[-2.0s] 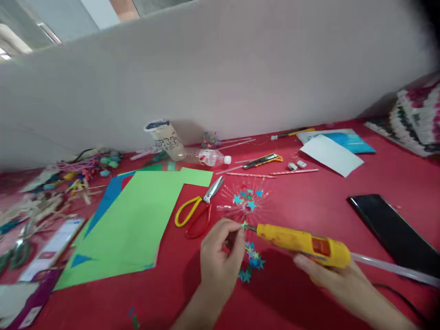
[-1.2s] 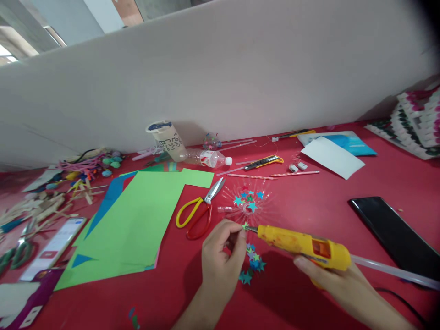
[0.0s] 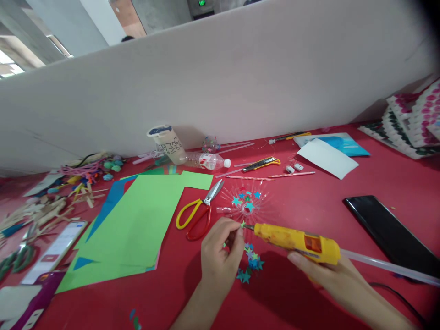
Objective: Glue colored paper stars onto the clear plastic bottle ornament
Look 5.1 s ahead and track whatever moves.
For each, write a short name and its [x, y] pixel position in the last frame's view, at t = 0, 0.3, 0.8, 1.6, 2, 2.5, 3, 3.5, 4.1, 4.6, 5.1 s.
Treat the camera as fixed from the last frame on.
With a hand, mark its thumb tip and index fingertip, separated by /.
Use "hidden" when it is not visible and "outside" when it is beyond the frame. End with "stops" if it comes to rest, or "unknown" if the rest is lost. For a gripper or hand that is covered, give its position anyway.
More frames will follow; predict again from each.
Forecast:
yellow hot glue gun: [299, 243] [310, 231] [309, 199] [280, 213] stops
light green paper star: [243, 225] [243, 226] [263, 239] [276, 249] [267, 235] [257, 205] [257, 206] [257, 206] [257, 207] [260, 209] [260, 209]
left hand: [237, 234]/[244, 233] [240, 231]/[244, 232] [259, 238]/[261, 246] [271, 248]/[274, 257] [264, 236]/[270, 245] [275, 244]/[256, 211] [273, 241]/[256, 210] [272, 240]/[261, 209] [271, 237]/[263, 209] [266, 235]/[263, 209] [267, 235]/[263, 210]
right hand: [284, 253]/[271, 239] [295, 238]/[292, 247] [302, 206]/[303, 216] [286, 250]/[279, 249] [276, 229]/[276, 234] [260, 202]/[264, 207] [259, 203]/[263, 206] [259, 204]/[262, 206] [259, 203]/[262, 206] [264, 207]/[265, 209] [265, 207]/[265, 210]

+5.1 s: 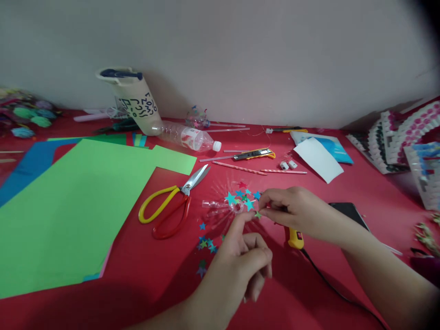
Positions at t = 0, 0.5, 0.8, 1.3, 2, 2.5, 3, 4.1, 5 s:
left hand: [267, 251]/[259, 214] [269, 250]/[262, 218] [268, 250]/[260, 221] [266, 251]/[263, 228] [267, 250]/[263, 224] [268, 252]/[261, 225] [268, 259]/[252, 221] [218, 226]/[223, 222] [225, 208]/[236, 199]
right hand: [264, 211]/[262, 215] [264, 216]/[257, 212] [264, 218]/[258, 219] [265, 218]/[261, 221] [258, 213]/[256, 215] [258, 213]/[254, 212] [276, 212]/[266, 207] [274, 215]/[264, 214] [254, 225]/[247, 216]

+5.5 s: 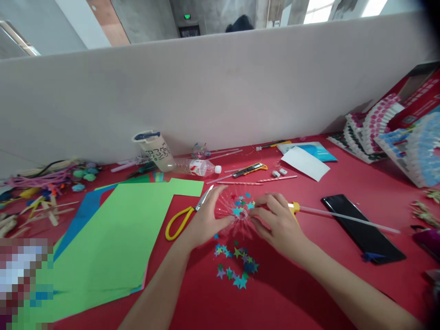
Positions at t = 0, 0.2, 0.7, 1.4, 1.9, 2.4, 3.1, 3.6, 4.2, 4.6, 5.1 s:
light green paper star: hidden hidden hidden hidden [251, 206] [246, 211] [256, 192] [254, 173] [265, 178] [266, 178] [263, 172]
clear plastic bottle ornament: [242, 213] [242, 211] [243, 211] [242, 211] [241, 212] [236, 214] [237, 198] [244, 188] [254, 197] [254, 196] [249, 193]
left hand: [233, 215]/[229, 187] [236, 216]/[229, 186] [236, 219]/[229, 188] [236, 217]/[229, 187] [226, 203]/[220, 187] [218, 191]/[234, 194] [192, 182]/[220, 180] [205, 183]/[229, 192] [216, 185]/[251, 193] [219, 185]/[251, 193] [212, 183]/[244, 190]
right hand: [254, 218]/[249, 216] [257, 219]/[250, 212] [256, 223]/[249, 213] [255, 222]/[246, 214] [258, 214]/[259, 208] [260, 216]/[253, 211] [277, 191]/[272, 185] [287, 195]/[280, 192] [281, 197]/[274, 192] [276, 197]/[271, 182] [278, 211]/[272, 211]

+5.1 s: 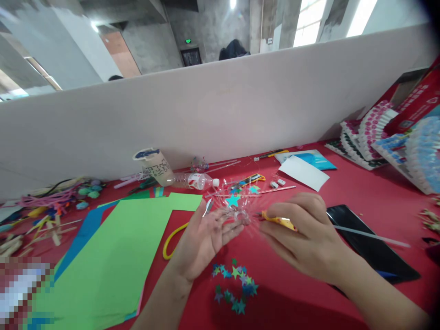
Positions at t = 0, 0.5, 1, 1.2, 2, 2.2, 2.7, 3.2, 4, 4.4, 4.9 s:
light green paper star: [254, 190] [249, 192] [257, 194] [254, 197] [248, 200] [249, 192] [247, 195] [245, 199] [246, 203] [263, 215] [253, 202]
clear plastic bottle ornament: [241, 212] [239, 211] [245, 214] [244, 215] [240, 214] [240, 213] [236, 216] [235, 215] [236, 217] [245, 229] [242, 220]
left hand: [206, 202]/[236, 208] [202, 201]/[232, 210] [209, 205]/[234, 206] [209, 204]/[234, 208] [210, 206]/[224, 212] [211, 217]/[230, 211] [247, 230]/[247, 216] [243, 227]/[243, 224] [244, 226]/[240, 226] [252, 241]/[250, 233] [249, 232]/[250, 224]
right hand: [269, 231]/[262, 232] [277, 211]/[271, 202] [264, 218]/[258, 214] [259, 222]/[255, 222] [257, 229]/[250, 231] [262, 223]/[253, 224] [254, 232]/[247, 232] [258, 230]/[250, 227] [272, 241]/[261, 246] [276, 228]/[268, 233] [276, 230]/[265, 219]

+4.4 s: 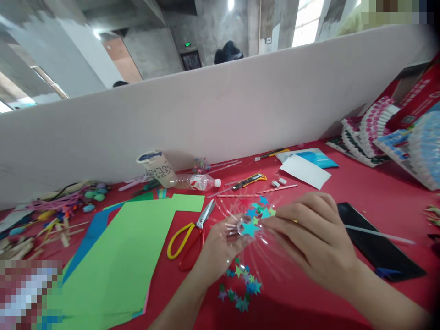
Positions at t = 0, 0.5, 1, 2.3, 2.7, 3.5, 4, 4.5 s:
light green paper star: [264, 214] [253, 201] [250, 200] [252, 204] [250, 198] [248, 198] [259, 207] [249, 200]
clear plastic bottle ornament: [246, 227] [243, 218] [239, 218] [242, 217] [240, 216] [238, 216] [245, 222] [238, 217]
left hand: [254, 239]/[251, 231] [251, 230]/[251, 223] [248, 227]/[248, 223] [247, 230]/[244, 228] [247, 227]/[249, 218] [245, 225]/[246, 225] [254, 233]/[252, 231] [246, 226]/[245, 222]
right hand: [275, 225]/[268, 230] [276, 227]/[264, 217] [270, 227]/[261, 217] [272, 223]/[270, 217] [274, 225]/[270, 218] [266, 232]/[260, 223] [272, 222]/[267, 230] [268, 228]/[271, 227]

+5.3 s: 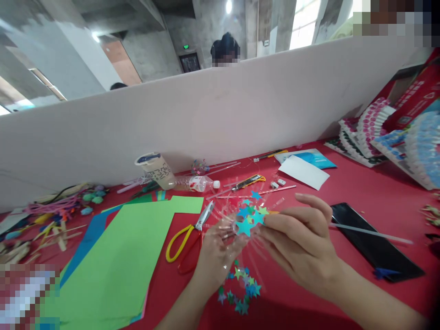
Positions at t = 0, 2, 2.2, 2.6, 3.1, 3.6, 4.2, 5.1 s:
yellow hot glue gun: [274, 214] [274, 214] [274, 214] [274, 214] [274, 214] [274, 214] [274, 214] [287, 228]
light green paper star: [258, 217] [245, 214] [246, 218] [244, 217] [240, 221] stops
clear plastic bottle ornament: [243, 227] [236, 224] [238, 225] [235, 224] [235, 227] stops
left hand: [249, 237]/[245, 230] [235, 229]/[227, 219] unknown
right hand: [264, 229]/[262, 240] [263, 202]/[262, 186] [254, 212]/[252, 194] [254, 222]/[247, 207] [251, 222]/[247, 212] [270, 216]/[267, 215] [275, 242]/[270, 241] [289, 223]/[301, 233]

